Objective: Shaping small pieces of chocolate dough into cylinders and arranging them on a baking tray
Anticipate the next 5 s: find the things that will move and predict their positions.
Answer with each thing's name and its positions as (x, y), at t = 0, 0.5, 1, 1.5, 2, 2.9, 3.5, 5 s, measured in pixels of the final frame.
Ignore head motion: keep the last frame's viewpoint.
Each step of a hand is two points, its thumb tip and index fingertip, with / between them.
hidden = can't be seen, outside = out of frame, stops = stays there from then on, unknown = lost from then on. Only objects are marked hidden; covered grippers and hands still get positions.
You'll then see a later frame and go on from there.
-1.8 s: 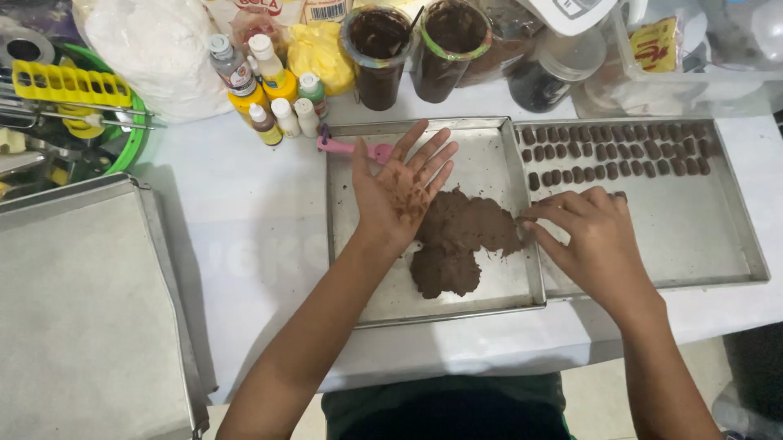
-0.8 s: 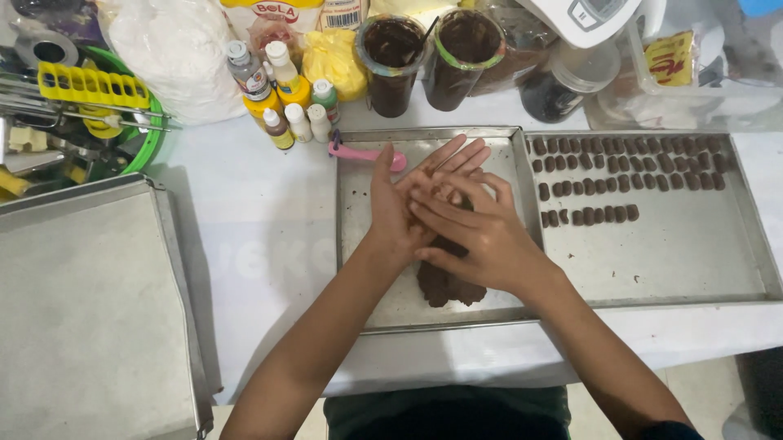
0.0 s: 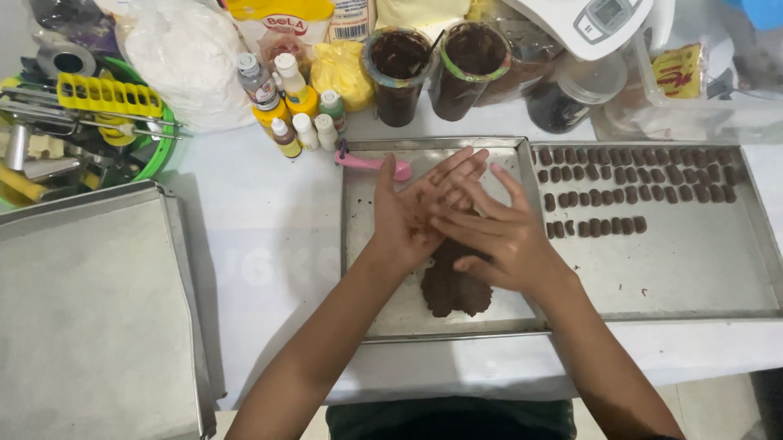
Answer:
left hand: (387, 156)/(467, 149) (392, 158)/(473, 160) (390, 155)/(474, 152) (385, 158)/(467, 152) (391, 157)/(462, 148) (406, 157)/(479, 162) (414, 157)/(481, 173) (404, 157)/(480, 159)
right hand: (449, 274)/(435, 222) (429, 279)/(422, 195) (468, 284)/(440, 225) (441, 305)/(416, 224) (431, 269)/(434, 192) (452, 227)/(447, 192) (449, 233)/(443, 210) (446, 231)/(444, 211)

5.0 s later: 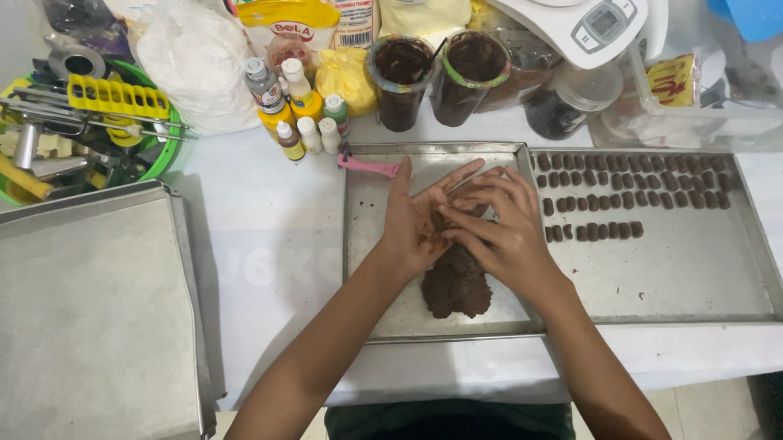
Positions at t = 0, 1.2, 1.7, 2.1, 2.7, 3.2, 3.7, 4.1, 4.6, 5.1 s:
small chocolate dough cylinder: (439, 221) (432, 231) (433, 223) (435, 217) (543, 196) (666, 225) (648, 227) stops
left hand: (403, 160)/(478, 163) (397, 155)/(474, 152) (392, 158)/(467, 155) (390, 160)/(467, 153) (393, 155)/(466, 150) (400, 153)/(467, 150) (402, 151)/(466, 148) (403, 153)/(464, 147) (395, 152)/(456, 145) (397, 153)/(455, 146)
right hand: (444, 232)/(442, 212) (436, 247)/(436, 222) (428, 269)/(424, 231) (436, 231)/(441, 208) (529, 206)/(535, 192) (666, 226)/(669, 228) (655, 226)/(655, 227) (657, 226)/(660, 222) (628, 217)/(630, 204) (526, 285)/(538, 268)

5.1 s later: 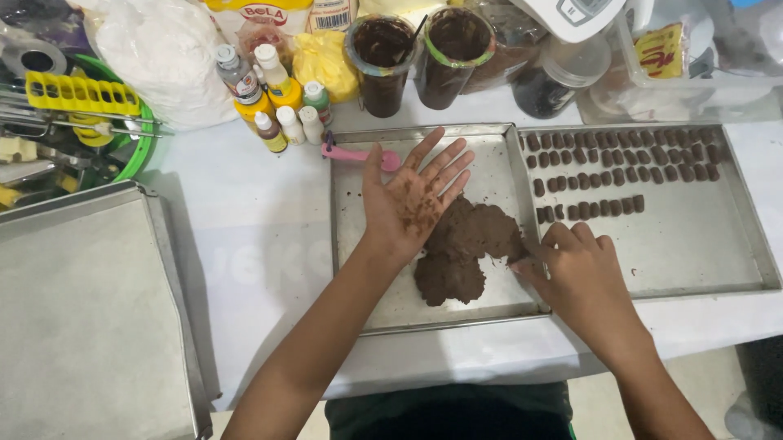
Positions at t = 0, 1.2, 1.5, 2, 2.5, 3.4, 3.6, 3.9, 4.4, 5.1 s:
small chocolate dough cylinder: hidden (522, 258) (512, 254) (508, 258) (521, 243) (438, 203) (440, 201) (430, 204) (432, 201) hidden
left hand: (381, 141)/(441, 131) (380, 141)/(441, 130) (377, 143)/(438, 128) (377, 143)/(439, 129) (382, 139)/(444, 131) (392, 148)/(459, 139) (394, 147)/(459, 140) (391, 147)/(458, 139) (388, 144)/(455, 136) (381, 151)/(452, 137)
right hand: (520, 269)/(531, 252) (530, 266)/(524, 256) (513, 268)/(520, 252) (511, 265)/(515, 259) (524, 255)/(518, 237) (441, 206)/(434, 201) (443, 199)/(441, 198) (433, 204)/(436, 200) (439, 204)/(436, 191) (415, 234)/(414, 200)

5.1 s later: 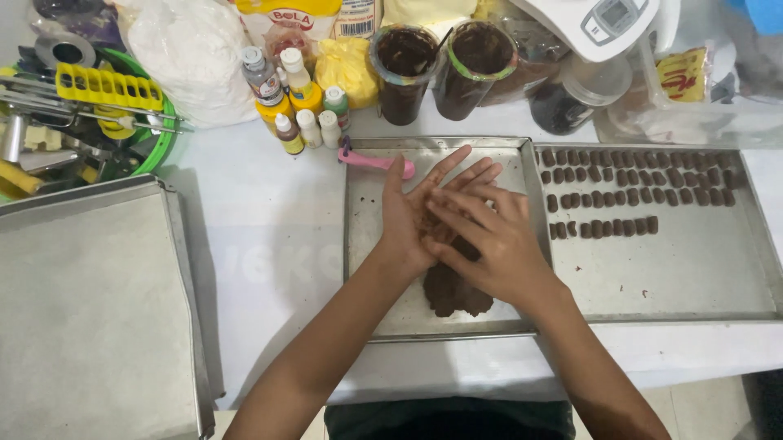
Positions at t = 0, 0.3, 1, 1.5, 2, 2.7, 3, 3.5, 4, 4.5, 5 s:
left hand: (396, 158)/(467, 148) (400, 156)/(479, 150) (399, 157)/(478, 150) (394, 151)/(469, 160) (429, 167)/(479, 157) (400, 147)/(472, 156) (402, 149)/(478, 157) (401, 156)/(484, 159) (396, 160)/(473, 156) (386, 156)/(467, 152) (398, 159)/(469, 151)
right hand: (427, 242)/(428, 208) (420, 265)/(420, 217) (453, 290)/(429, 241) (435, 250)/(435, 189) (468, 245)/(446, 202) (441, 265)/(432, 187) (440, 278)/(428, 201) (447, 231)/(449, 183) (456, 247)/(448, 197) (437, 306)/(416, 232) (426, 280)/(421, 214)

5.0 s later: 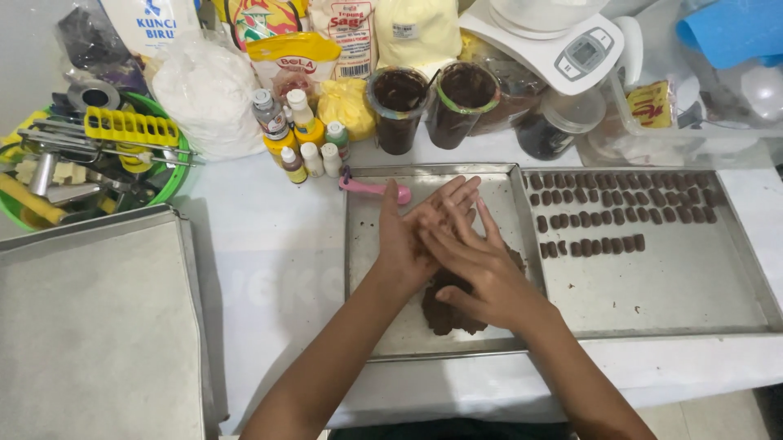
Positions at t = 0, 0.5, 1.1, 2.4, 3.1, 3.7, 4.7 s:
small chocolate dough cylinder: hidden (434, 244) (435, 247) (437, 249) (437, 248) (435, 246) (445, 231)
left hand: (394, 186)/(460, 177) (410, 188)/(468, 200) (414, 182)/(475, 202) (409, 196)/(464, 211) (405, 193)/(464, 204) (401, 175)/(482, 184) (387, 175)/(460, 165)
right hand: (422, 298)/(416, 236) (440, 257)/(435, 230) (439, 255)/(434, 234) (438, 260)/(438, 238) (438, 258)/(442, 236) (435, 256)/(435, 242) (449, 240)/(450, 224)

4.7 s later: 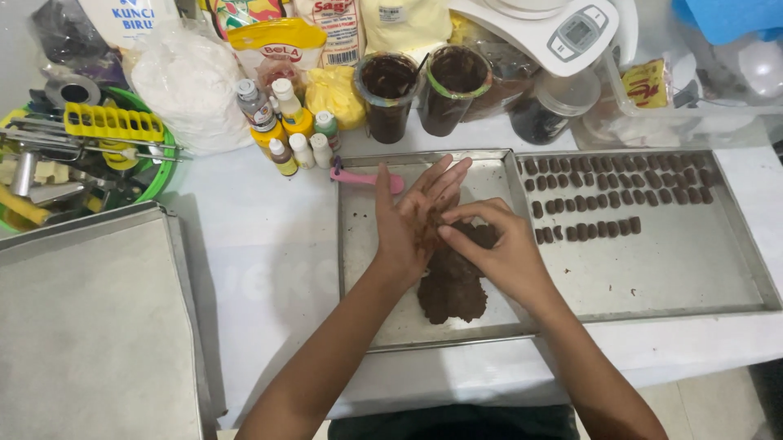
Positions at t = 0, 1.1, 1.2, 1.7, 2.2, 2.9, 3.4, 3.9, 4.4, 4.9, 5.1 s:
small chocolate dough cylinder: (438, 222) (648, 230) stops
pinch of chocolate dough: hidden hidden hidden hidden hidden hidden hidden hidden (521, 263) (517, 251) (484, 234)
right hand: (442, 232)/(443, 216) (655, 230)/(656, 232) (653, 231)/(655, 228) (653, 233)/(655, 229) (650, 232)/(659, 214) (653, 234)/(654, 219) (644, 224)/(657, 202) (519, 277)/(520, 245) (529, 274)/(527, 259) (520, 260)/(513, 251) (489, 244)/(486, 233)

